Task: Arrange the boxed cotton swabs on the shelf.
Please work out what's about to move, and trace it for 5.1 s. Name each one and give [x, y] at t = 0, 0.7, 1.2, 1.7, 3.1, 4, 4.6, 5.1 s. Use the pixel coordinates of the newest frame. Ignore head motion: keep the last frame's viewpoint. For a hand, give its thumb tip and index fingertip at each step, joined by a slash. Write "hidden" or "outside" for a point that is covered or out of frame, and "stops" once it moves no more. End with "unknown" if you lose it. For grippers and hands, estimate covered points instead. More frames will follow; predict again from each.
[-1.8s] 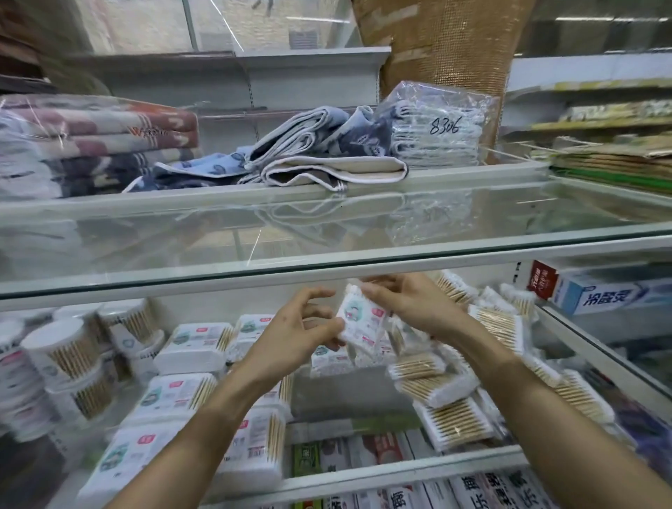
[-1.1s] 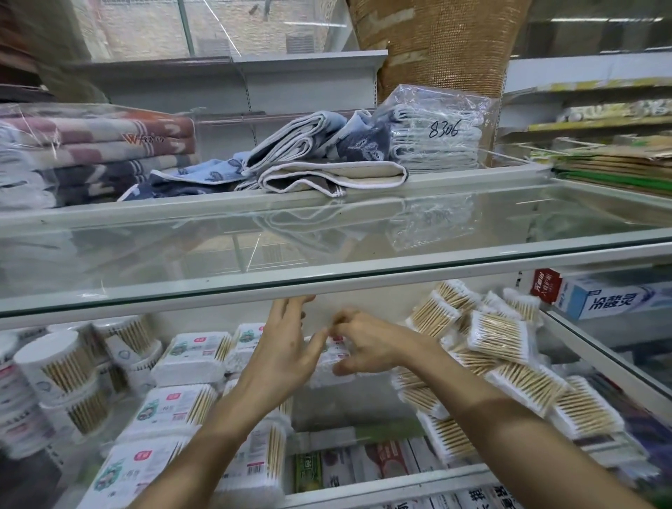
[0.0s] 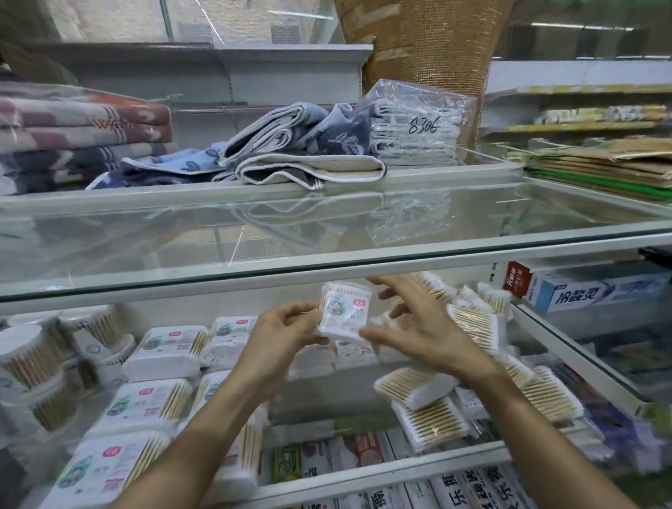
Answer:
small cotton swab pack: [344, 311] [348, 335] [349, 346] stops
small cotton swab pack: [415, 385] [415, 385] [421, 384] [396, 351] [299, 405] [304, 412] stops
small cotton swab pack: [430, 422] [430, 422] [430, 422] [430, 422] [430, 422] [426, 408] [342, 325] [364, 372]
left hand: [321, 314]/[325, 309] [300, 312]/[299, 297] [413, 384]/[403, 370] [377, 331]/[383, 328] [307, 419]/[304, 335] [442, 420]/[417, 396] [329, 326]/[360, 323] [361, 395]/[349, 330]
right hand: [361, 329]/[366, 275] [357, 346]/[346, 309] [368, 314]/[364, 279] [421, 300]/[417, 287] [308, 420]/[310, 374] [439, 308]/[434, 297] [350, 362]/[357, 288] [376, 398]/[367, 334]

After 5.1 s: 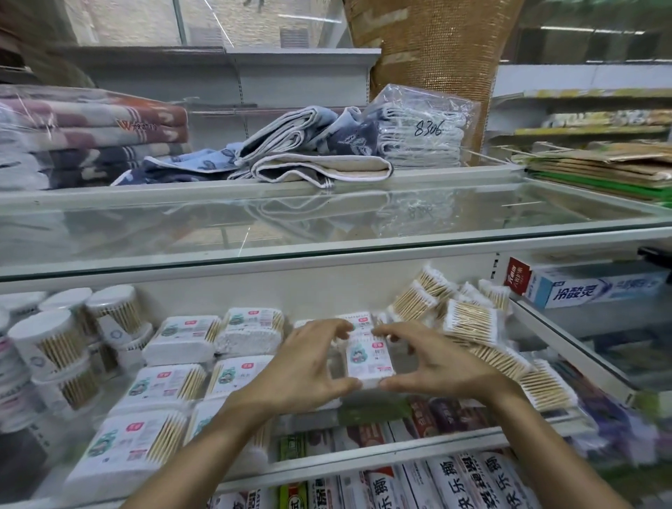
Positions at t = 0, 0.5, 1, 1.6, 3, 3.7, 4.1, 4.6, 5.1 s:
small cotton swab pack: [368, 357] [367, 377] stops
small cotton swab pack: [413, 303] [413, 303] [406, 310] [354, 305] [316, 382] stops
small cotton swab pack: [470, 321] [470, 321] [470, 321] [470, 321] [427, 308] [417, 298] [366, 321] [342, 302] [348, 328]
left hand: [365, 380]/[354, 320] [364, 395]/[358, 346] [325, 327]/[323, 313] [336, 348]/[310, 282] [325, 337]/[326, 309] [371, 346]/[359, 283] [362, 351]/[349, 281] [334, 308]/[320, 286] [341, 319]/[337, 301]
right hand: [379, 383]/[371, 325] [374, 393]/[366, 345] [423, 314]/[396, 298] [370, 311]/[366, 316] [401, 329]/[396, 288] [427, 288]/[426, 271] [380, 310]/[379, 305] [361, 331]/[369, 296] [364, 358]/[348, 287]

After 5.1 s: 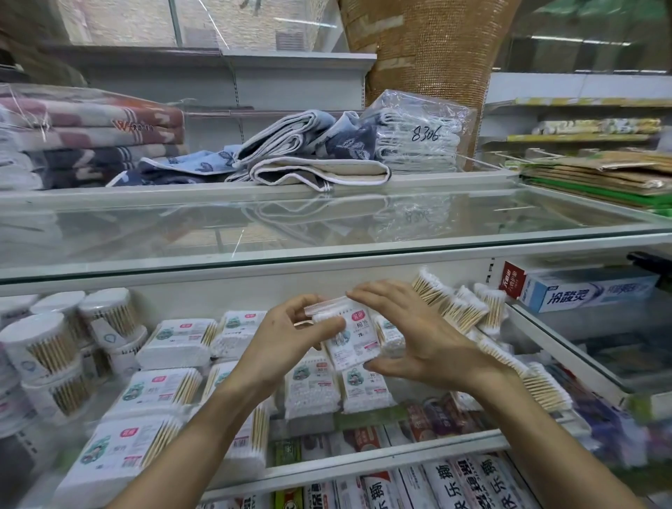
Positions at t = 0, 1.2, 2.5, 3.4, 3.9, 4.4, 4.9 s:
small cotton swab pack: [348, 332] [365, 373] stops
small cotton swab pack: [430, 289] [427, 293] [402, 307] [315, 320] stops
small cotton swab pack: hidden hidden hidden [450, 303] [431, 317] [407, 304] [371, 301]
left hand: [341, 322]/[336, 305] [366, 356]/[360, 322] [398, 336]/[380, 277] [332, 333]/[319, 301] [375, 308]/[373, 292] [378, 293]/[369, 280] [360, 296]/[345, 279]
right hand: [363, 362]/[347, 290] [418, 293]/[431, 271] [402, 337]/[389, 293] [344, 316]/[341, 288] [427, 305]/[434, 316] [405, 275]/[406, 289] [373, 339]/[363, 276]

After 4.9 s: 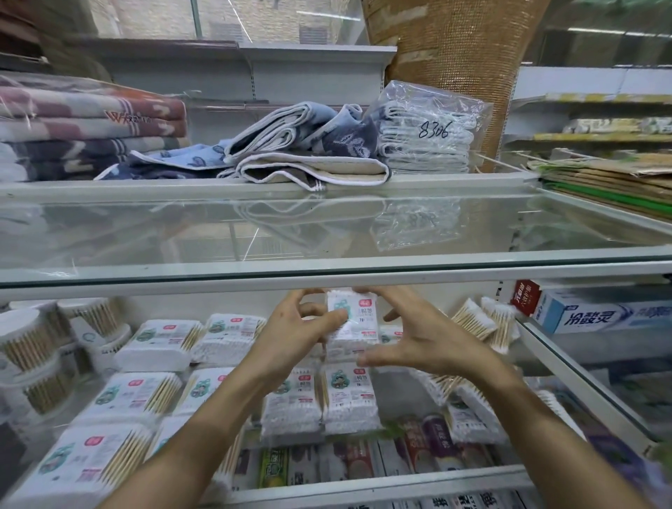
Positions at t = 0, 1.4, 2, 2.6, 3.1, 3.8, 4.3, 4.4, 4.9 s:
small cotton swab pack: [352, 318] [360, 337] stops
small cotton swab pack: [439, 384] [431, 371] [392, 310] [366, 321] [410, 391] [406, 400] stops
small cotton swab pack: [472, 320] [472, 320] [472, 320] [472, 320] [472, 320] [457, 321] [421, 293] [410, 299] [373, 328]
left hand: [347, 309]/[333, 288] [364, 315]/[362, 301] [395, 348]/[372, 287] [357, 357]/[352, 283] [401, 376]/[385, 303] [379, 349]/[370, 303] [373, 339]/[367, 298] [373, 324]/[366, 291] [356, 318]/[355, 326]
right hand: [357, 358]/[350, 286] [410, 397]/[411, 346] [407, 321]/[406, 293] [379, 352]/[372, 283] [417, 410]/[400, 356] [440, 325]/[441, 302] [441, 290]/[433, 287] [436, 290]/[423, 296] [398, 345]/[393, 280]

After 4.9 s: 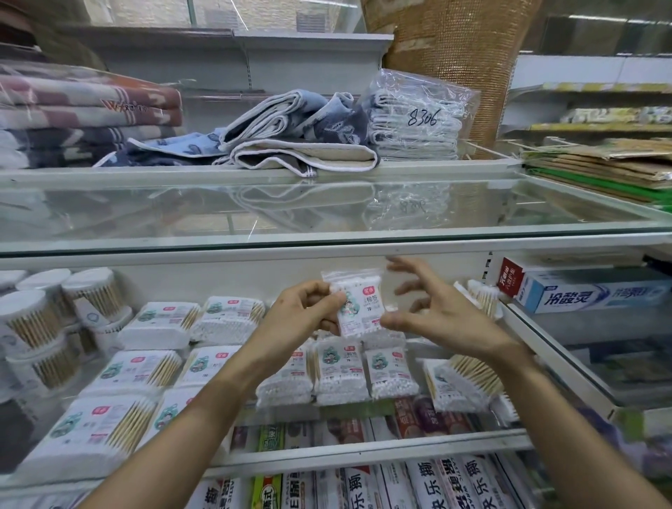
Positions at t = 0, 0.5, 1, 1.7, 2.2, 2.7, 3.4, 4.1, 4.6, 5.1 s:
small cotton swab pack: [359, 303] [382, 313] [390, 357] [391, 364] stops
small cotton swab pack: hidden hidden [459, 304] [442, 296] [371, 293] [375, 303] [381, 310] stops
small cotton swab pack: [484, 297] [484, 297] [484, 297] [484, 297] [484, 297] [484, 297] [484, 297] [479, 300] [425, 272] [360, 300]
left hand: [344, 296]/[344, 304] [375, 325]/[350, 265] [391, 375]/[383, 344] [368, 309]/[364, 293] [367, 331]/[350, 263] [372, 335]/[355, 280] [347, 293]/[326, 263] [368, 298]/[360, 266] [379, 306]/[364, 265] [370, 331]/[355, 266]
right hand: [382, 318]/[380, 261] [392, 343]/[382, 272] [395, 376]/[384, 336] [438, 298]/[434, 286] [381, 302]/[379, 301] [380, 343]/[373, 260] [392, 326]/[383, 285] [461, 281]/[481, 268] [432, 282]/[429, 276] [376, 321]/[373, 296]

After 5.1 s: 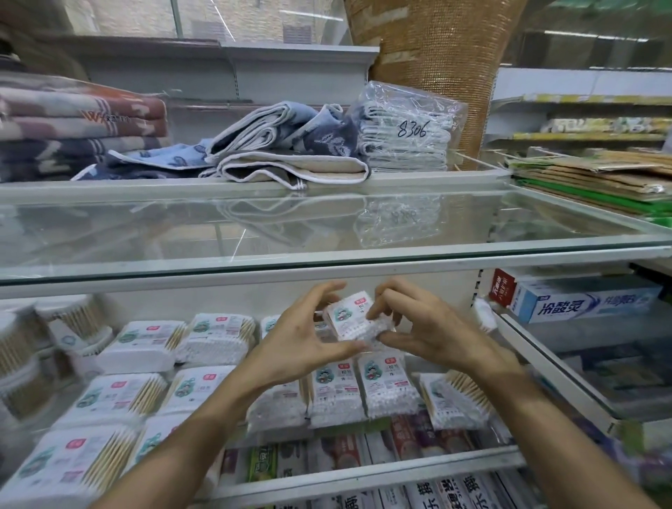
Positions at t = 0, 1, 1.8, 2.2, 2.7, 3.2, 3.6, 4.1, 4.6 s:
small cotton swab pack: [355, 317] [277, 375] [284, 386] stops
small cotton swab pack: [485, 316] [485, 316] [482, 312] [472, 308] [386, 304] [330, 299] [335, 327] [333, 369] [337, 366]
left hand: [365, 348]/[348, 280] [272, 402]/[275, 365] [356, 313]/[357, 304] [360, 306]/[362, 297] [345, 291]/[337, 288] [328, 331]/[314, 284] [331, 351]/[324, 298] [332, 389]/[322, 356] [347, 323]/[334, 313]
right hand: [371, 338]/[367, 311] [294, 400]/[288, 354] [460, 312]/[481, 295] [468, 315]/[469, 303] [385, 316]/[387, 309] [349, 349]/[349, 294] [352, 354]/[340, 294] [347, 390]/[338, 352] [414, 351]/[427, 323]

